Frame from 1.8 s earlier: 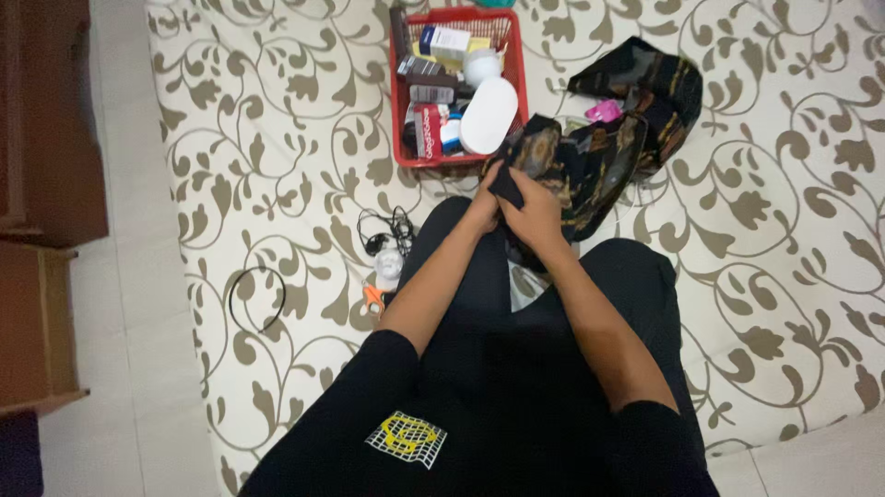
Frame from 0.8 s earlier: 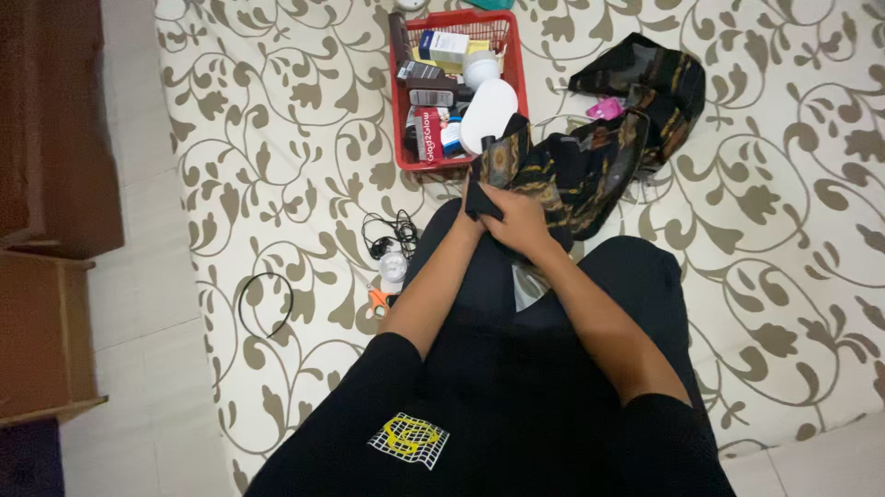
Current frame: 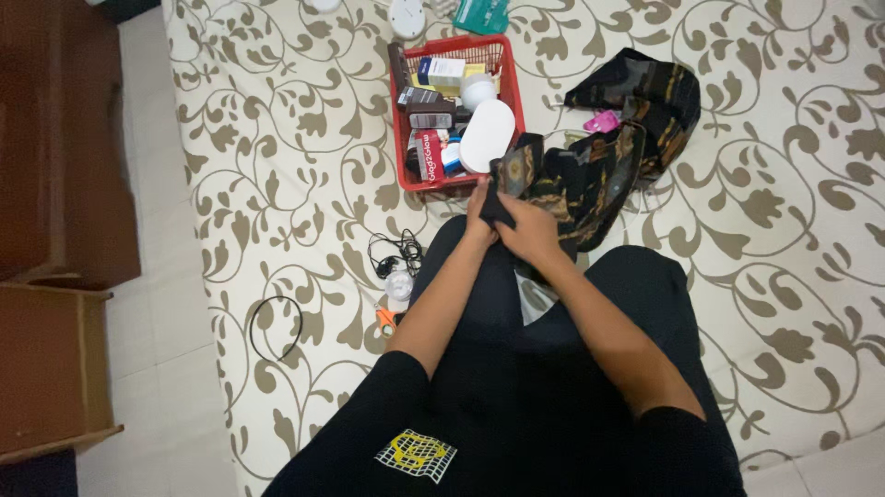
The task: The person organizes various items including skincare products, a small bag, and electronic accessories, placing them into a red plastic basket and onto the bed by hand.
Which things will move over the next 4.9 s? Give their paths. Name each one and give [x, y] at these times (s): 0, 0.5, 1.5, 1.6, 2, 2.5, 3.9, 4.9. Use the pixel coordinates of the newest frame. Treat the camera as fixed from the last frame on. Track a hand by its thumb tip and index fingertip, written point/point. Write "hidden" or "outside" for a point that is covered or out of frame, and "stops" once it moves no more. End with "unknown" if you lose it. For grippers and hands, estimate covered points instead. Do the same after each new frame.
brown bottle with white label: hidden hidden [504, 216] [516, 202] [508, 192] [498, 180] [517, 197] [520, 193]
left hand: [480, 175]/[496, 173] [483, 178]/[495, 174] [493, 180]/[500, 174] [511, 182]/[518, 184] [486, 177]/[502, 169] [488, 178]/[499, 172] [500, 172]/[515, 164] [512, 174]/[517, 167]
right hand: [498, 224]/[502, 195] [503, 214]/[506, 185] [508, 208]/[514, 181] [533, 179]/[544, 165] [494, 226]/[494, 198] [501, 215]/[505, 187] [525, 199]/[528, 170] [537, 185]/[546, 159]

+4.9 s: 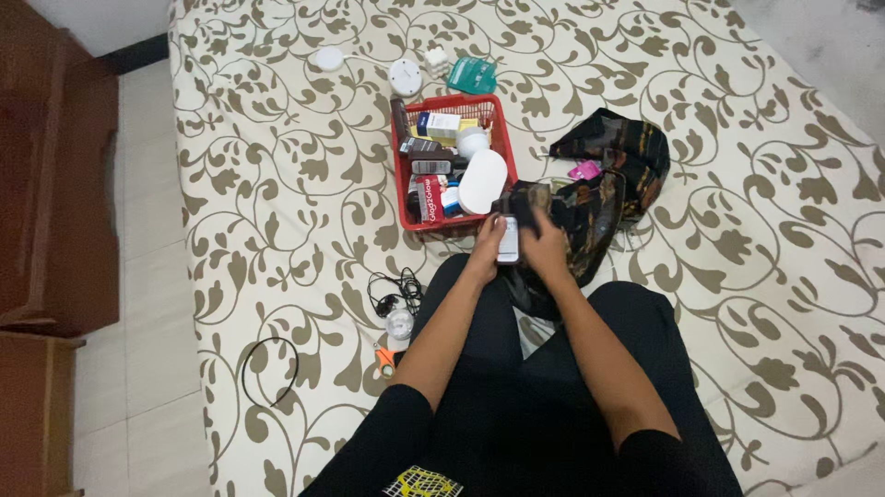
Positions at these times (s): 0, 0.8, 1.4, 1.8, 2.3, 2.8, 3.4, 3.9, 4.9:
dark patterned cloth: [592, 204] [581, 214] [587, 212] [581, 211] [588, 213] [589, 210] [571, 211] stops
brown bottle with white label: [507, 237] [493, 240] [481, 241] [490, 239] [500, 237] [503, 238] hidden hidden hidden
left hand: [500, 220]/[504, 214] [480, 210]/[497, 206] [474, 215]/[493, 217] [485, 217]/[504, 218] [490, 215]/[506, 219] [496, 215]/[512, 222] [478, 220]/[491, 211] stops
right hand: [525, 230]/[532, 207] [491, 262]/[493, 232] [493, 255]/[493, 225] [497, 253]/[494, 225] [514, 236]/[517, 208] [520, 235]/[521, 206] [480, 279]/[466, 247] [503, 252]/[495, 222] [496, 254]/[491, 226]

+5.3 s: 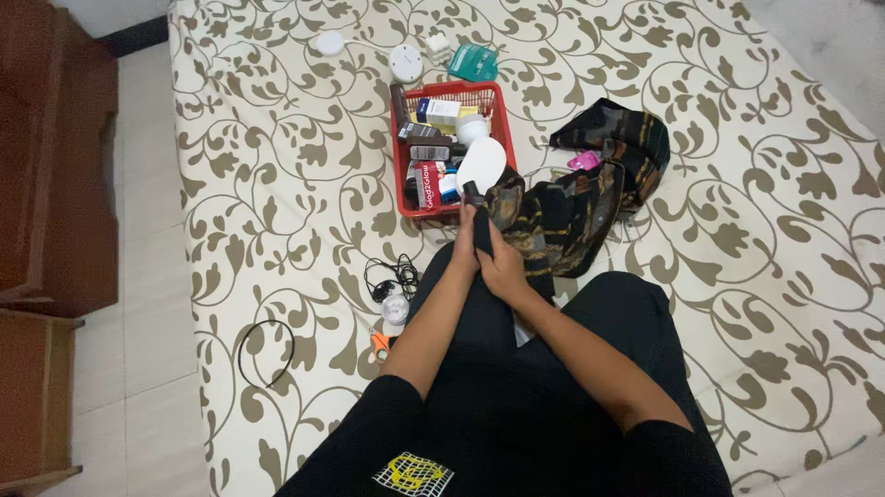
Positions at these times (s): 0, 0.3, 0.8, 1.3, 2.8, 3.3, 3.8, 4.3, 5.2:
dark patterned cloth: [581, 199] [589, 199] [583, 197] [583, 194] [582, 198] [584, 200] [584, 196] [585, 196] [557, 186]
brown bottle with white label: [474, 207] [490, 215] [501, 227] [513, 239] [477, 214] [500, 244] [486, 228] [427, 161] [438, 170]
left hand: [467, 205]/[469, 191] [472, 204]/[494, 199] [493, 209]/[502, 199] [512, 220]/[520, 222] [456, 199]/[481, 196] [492, 212]/[510, 210] [460, 210]/[491, 206] [440, 160]/[416, 152] [390, 257]/[363, 236]
right hand: [481, 251]/[487, 217] [510, 221]/[518, 198] [509, 227]/[509, 205] [538, 203]/[530, 197] [498, 223]/[503, 205] [505, 226]/[513, 204] [526, 207]/[533, 191] [516, 213]/[522, 198] [454, 217]/[447, 198]

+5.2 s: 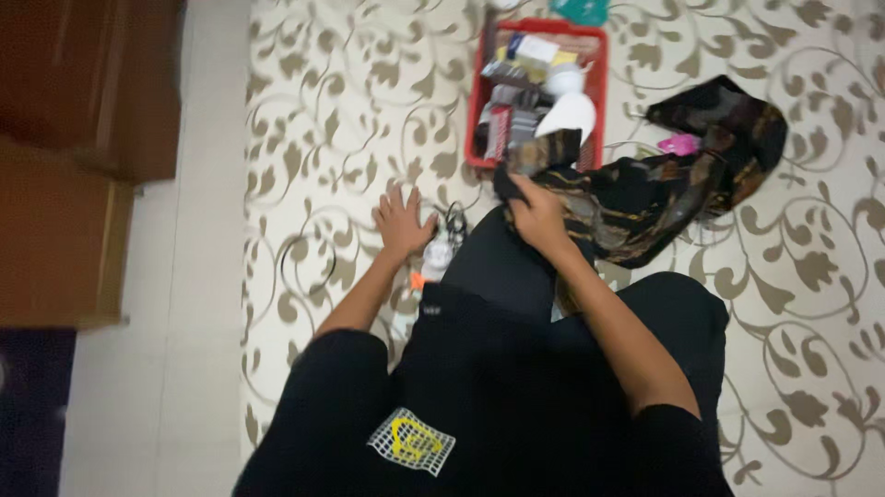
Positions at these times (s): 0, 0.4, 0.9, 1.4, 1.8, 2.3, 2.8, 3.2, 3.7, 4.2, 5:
dark patterned cloth: [647, 191] [600, 207] [597, 197] [599, 201] [642, 193] [660, 199] [674, 207] [667, 210] [661, 208] [655, 205] [658, 216]
small white jar with clear lid: [437, 255] [437, 255] [437, 255] [427, 222] [421, 197] [420, 176] [482, 191] [521, 201] [562, 212] hidden hidden
orange fidget spinner: [418, 282] [407, 279] hidden hidden hidden [423, 250] stops
black wired earphones: [449, 225] [449, 225] [449, 225] [422, 204] [446, 189] [427, 205] stops
left hand: [437, 216]/[414, 187] [428, 284]/[413, 236] [421, 252]/[394, 221] [444, 236]/[409, 205] [448, 213]/[438, 182] [427, 162]/[395, 146] [553, 177]/[583, 198] [553, 188]/[579, 204] [558, 193]/[575, 200] [573, 202]/[576, 206] [521, 200]/[544, 191]
right hand: [519, 195]/[516, 172] [446, 208]/[437, 186] [446, 211]/[440, 193] [454, 207]/[448, 186] [548, 194]/[550, 180] [570, 196]/[568, 186] [571, 215]/[582, 207] [572, 209]/[584, 197] [584, 211]/[593, 207] [582, 205]/[597, 202] [533, 221]/[544, 200]

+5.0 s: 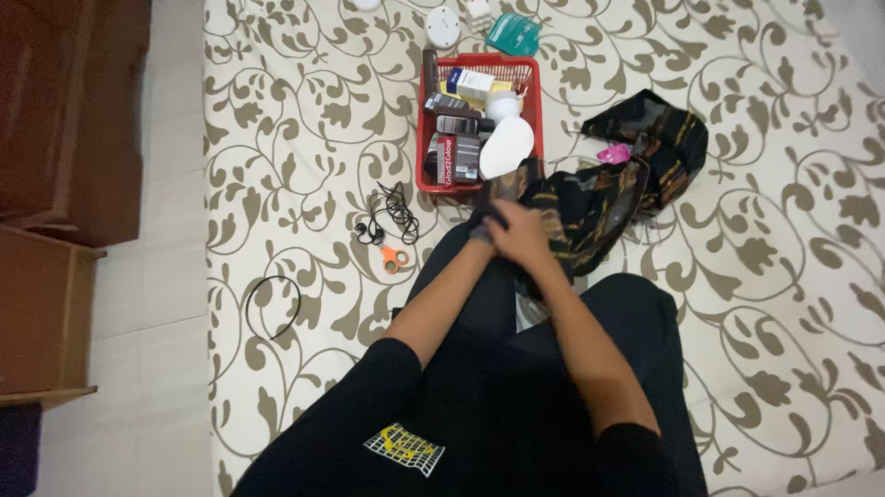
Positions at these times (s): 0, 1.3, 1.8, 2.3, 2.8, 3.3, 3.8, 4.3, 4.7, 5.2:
left hand: [480, 202]/[500, 190] [512, 192]/[521, 190] [507, 187]/[530, 195] [496, 186]/[510, 196] [501, 185]/[519, 189] [512, 195]/[529, 198] [518, 199]/[529, 198] [505, 189]/[520, 196] [507, 193]/[516, 189] [499, 187]/[512, 188]
right hand: [489, 218]/[496, 197] [530, 205]/[539, 191] [541, 196]/[552, 186] [534, 204]/[537, 192] [514, 207]/[525, 185] [535, 198]/[543, 182] [545, 198]/[552, 182] [534, 193]/[539, 186] [528, 201]/[536, 188] [532, 201]/[539, 189]

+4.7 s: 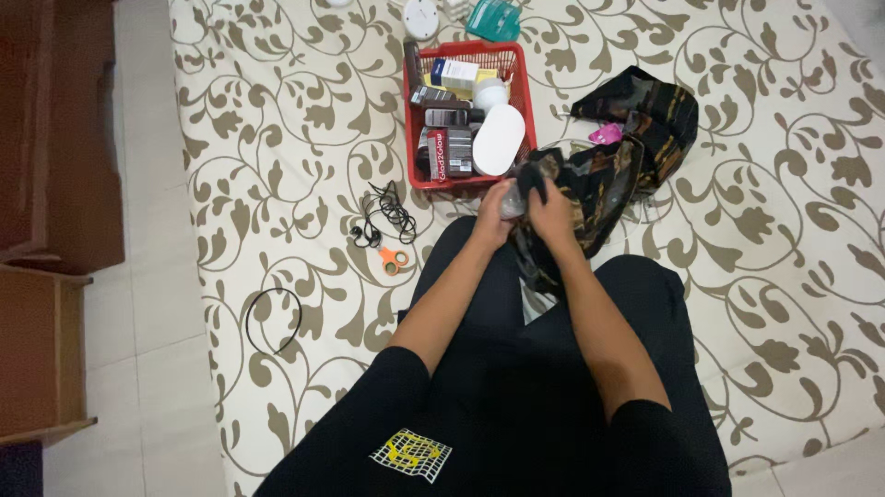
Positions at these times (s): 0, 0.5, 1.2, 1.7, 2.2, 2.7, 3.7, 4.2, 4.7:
left hand: [503, 187]/[512, 182] [494, 181]/[508, 181] [518, 205]/[505, 179] [485, 179]/[509, 181] [494, 175]/[516, 179] [497, 179]/[514, 182] [494, 182]/[510, 183] [495, 185]/[509, 184] [504, 177]/[511, 186]
right hand: [525, 194]/[533, 180] [530, 193]/[536, 180] [509, 206]/[512, 182] [510, 200]/[518, 179] [522, 196]/[528, 177] [515, 204]/[514, 179] [503, 212]/[508, 186] [509, 206]/[509, 180] [518, 196]/[522, 174]

